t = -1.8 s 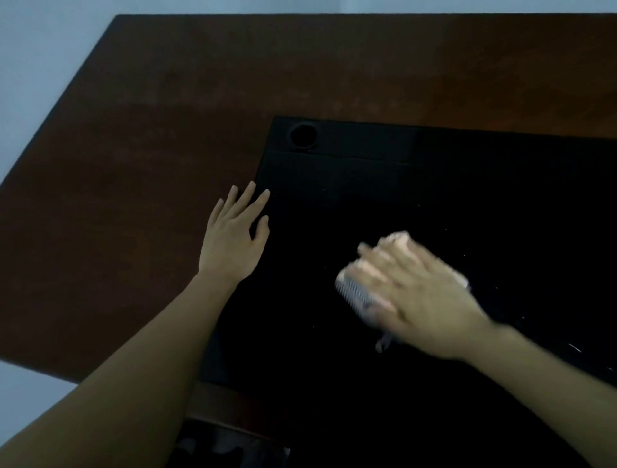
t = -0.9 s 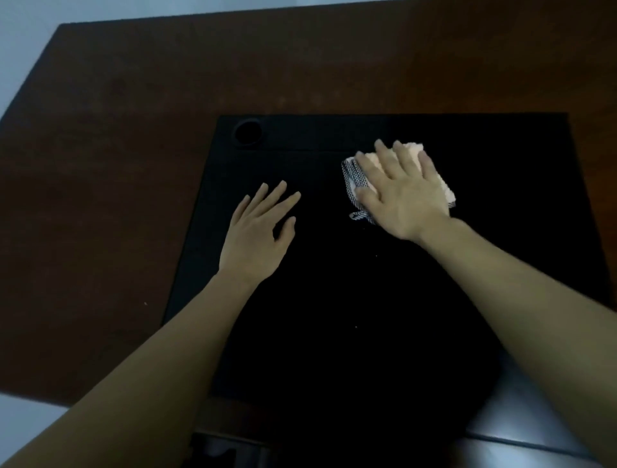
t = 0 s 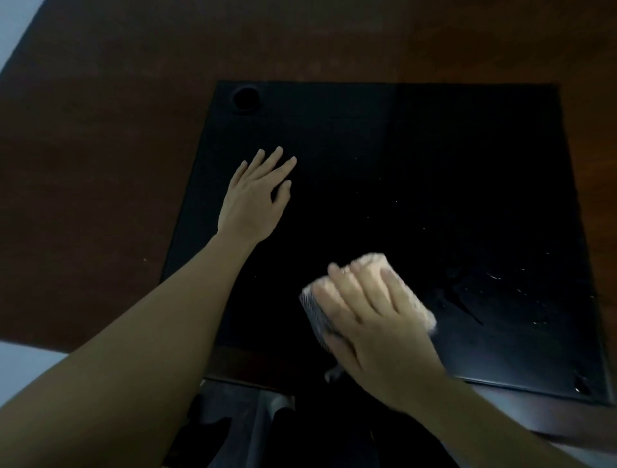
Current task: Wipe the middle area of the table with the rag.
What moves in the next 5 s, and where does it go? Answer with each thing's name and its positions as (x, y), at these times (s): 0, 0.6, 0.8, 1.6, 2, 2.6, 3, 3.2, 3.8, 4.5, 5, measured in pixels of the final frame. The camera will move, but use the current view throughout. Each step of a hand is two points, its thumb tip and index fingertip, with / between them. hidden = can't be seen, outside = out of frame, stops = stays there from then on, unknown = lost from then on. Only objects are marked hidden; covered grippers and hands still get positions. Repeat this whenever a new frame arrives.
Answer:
pink rag with striped trim: (366, 309) (359, 327) (410, 321) (400, 252) (485, 185) (557, 218) (566, 233) (558, 219) (605, 206) (580, 247) (604, 297)
left hand: (284, 180)/(290, 155) (285, 180)/(291, 156) (284, 181)/(290, 156) (302, 175)/(310, 153) (378, 158)/(389, 134) (455, 150)/(469, 134) stops
right hand: (333, 331)/(325, 284) (321, 362)/(319, 308) (378, 349)/(370, 302) (366, 271)/(369, 225) (450, 189)/(454, 159) (513, 207)/(531, 181) (527, 225)/(538, 196) (519, 201)/(541, 178) (553, 186)/(583, 168) (544, 220)/(578, 203) (566, 272)/(594, 258)

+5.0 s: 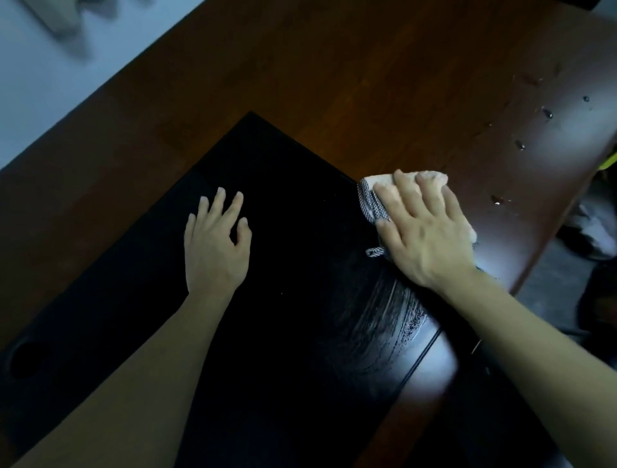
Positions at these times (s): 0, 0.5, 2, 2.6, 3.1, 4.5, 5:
pink rag with striped trim: (415, 211) (464, 238) (442, 194) (441, 160) (503, 104) (537, 148) (574, 91)
left hand: (242, 218)/(237, 194) (242, 217)/(238, 194) (369, 131)/(371, 114) (370, 135)/(371, 116) (369, 136)/(370, 116) (432, 105)/(436, 84) (455, 80)/(457, 62)
right hand: (383, 221)/(386, 191) (434, 250)/(429, 217) (413, 212)/(412, 175) (414, 170)/(415, 144) (466, 103)/(469, 86) (501, 152)/(503, 127) (545, 93)/(539, 77)

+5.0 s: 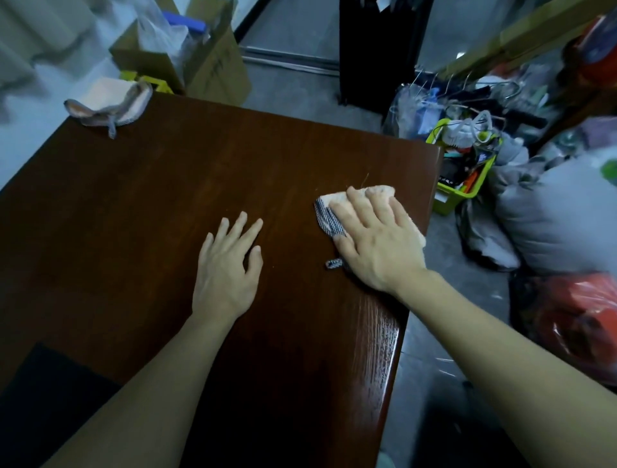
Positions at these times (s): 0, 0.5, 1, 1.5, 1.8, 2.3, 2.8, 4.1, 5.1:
pink rag with striped trim: (368, 222) (370, 252) (365, 260) (354, 224) (370, 185) (359, 172) (357, 155) (366, 206) (187, 319)
left hand: (254, 243)/(256, 218) (254, 243)/(256, 219) (256, 244)/(256, 218) (256, 244)/(257, 218) (255, 242)/(257, 218) (256, 242)/(258, 217) (256, 243)/(256, 216) (256, 243)/(256, 218) (93, 295)/(97, 263)
right hand: (340, 236)/(339, 208) (350, 270)/(344, 239) (347, 282)/(337, 248) (325, 241)/(325, 210) (346, 192)/(342, 171) (338, 175)/(330, 151) (342, 159)/(335, 131) (369, 228)/(350, 204) (179, 341)/(154, 334)

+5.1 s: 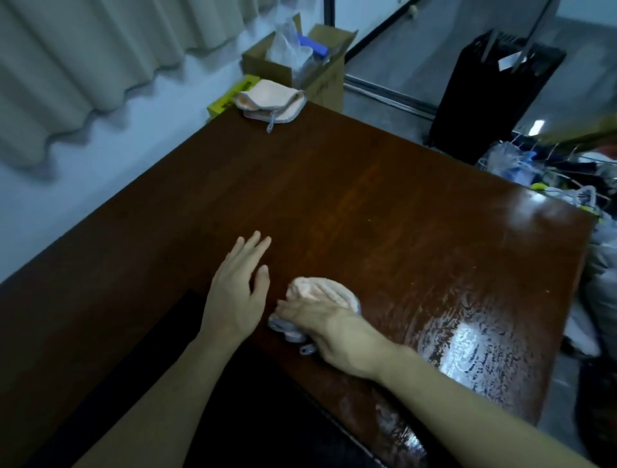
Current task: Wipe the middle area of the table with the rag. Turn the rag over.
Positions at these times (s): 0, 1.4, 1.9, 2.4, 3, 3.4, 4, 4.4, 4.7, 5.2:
pink rag with striped trim: (318, 307) hidden (311, 301) (305, 302) (234, 306) (302, 287) (244, 229) (204, 207) (230, 265) (248, 294)

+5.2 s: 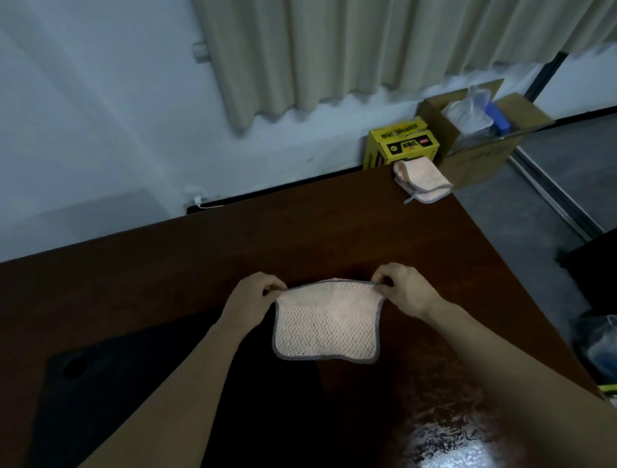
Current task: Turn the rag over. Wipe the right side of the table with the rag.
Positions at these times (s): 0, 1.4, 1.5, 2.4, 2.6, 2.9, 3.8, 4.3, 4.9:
pink rag with striped trim: (328, 320) (331, 330) (327, 328) (299, 328) (303, 328) (299, 331) (295, 332) (322, 317) (367, 247)
left hand: (282, 289)/(288, 290) (356, 347)/(351, 347) (343, 341)/(340, 344) (283, 322)/(272, 307) (289, 318)/(282, 315) (281, 321)/(271, 331) (254, 321)/(250, 305) (263, 312)/(260, 294) (314, 242)/(311, 226)
right hand: (376, 286)/(374, 287) (374, 316)/(377, 313) (367, 310)/(369, 308) (295, 334)/(299, 303) (299, 335)/(301, 304) (299, 337)/(299, 305) (274, 332)/(283, 301) (304, 317)/(311, 289) (348, 247)/(354, 225)

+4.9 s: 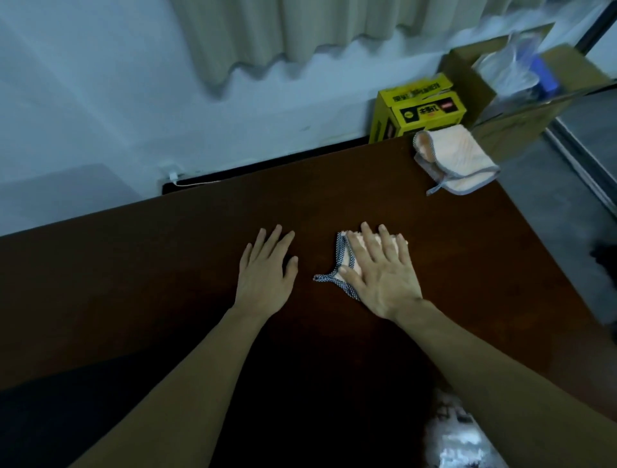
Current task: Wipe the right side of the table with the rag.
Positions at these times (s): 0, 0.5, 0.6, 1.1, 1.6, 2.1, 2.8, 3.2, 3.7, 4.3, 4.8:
pink rag with striped trim: (370, 264) (372, 183) (367, 175) (372, 173) (361, 209) (294, 268) (303, 207) (266, 261) (260, 219) (254, 204) (256, 188)
left hand: (293, 254)/(290, 229) (289, 221)/(285, 202) (290, 223)/(286, 203) (286, 222)/(285, 201) (252, 230)/(252, 206) (201, 246)/(201, 226) (201, 247)/(200, 224) (201, 248)/(200, 224) (194, 248)/(198, 223) (108, 277)/(112, 253) (109, 278)/(110, 253)
right hand: (342, 265)/(352, 229) (352, 178)/(357, 154) (345, 171)/(352, 147) (352, 169)/(356, 148) (342, 209)/(340, 182) (276, 277)/(266, 248) (282, 209)/(282, 186) (240, 274)/(234, 243) (234, 221)/(238, 193) (224, 207)/(237, 183) (228, 184)/(240, 162)

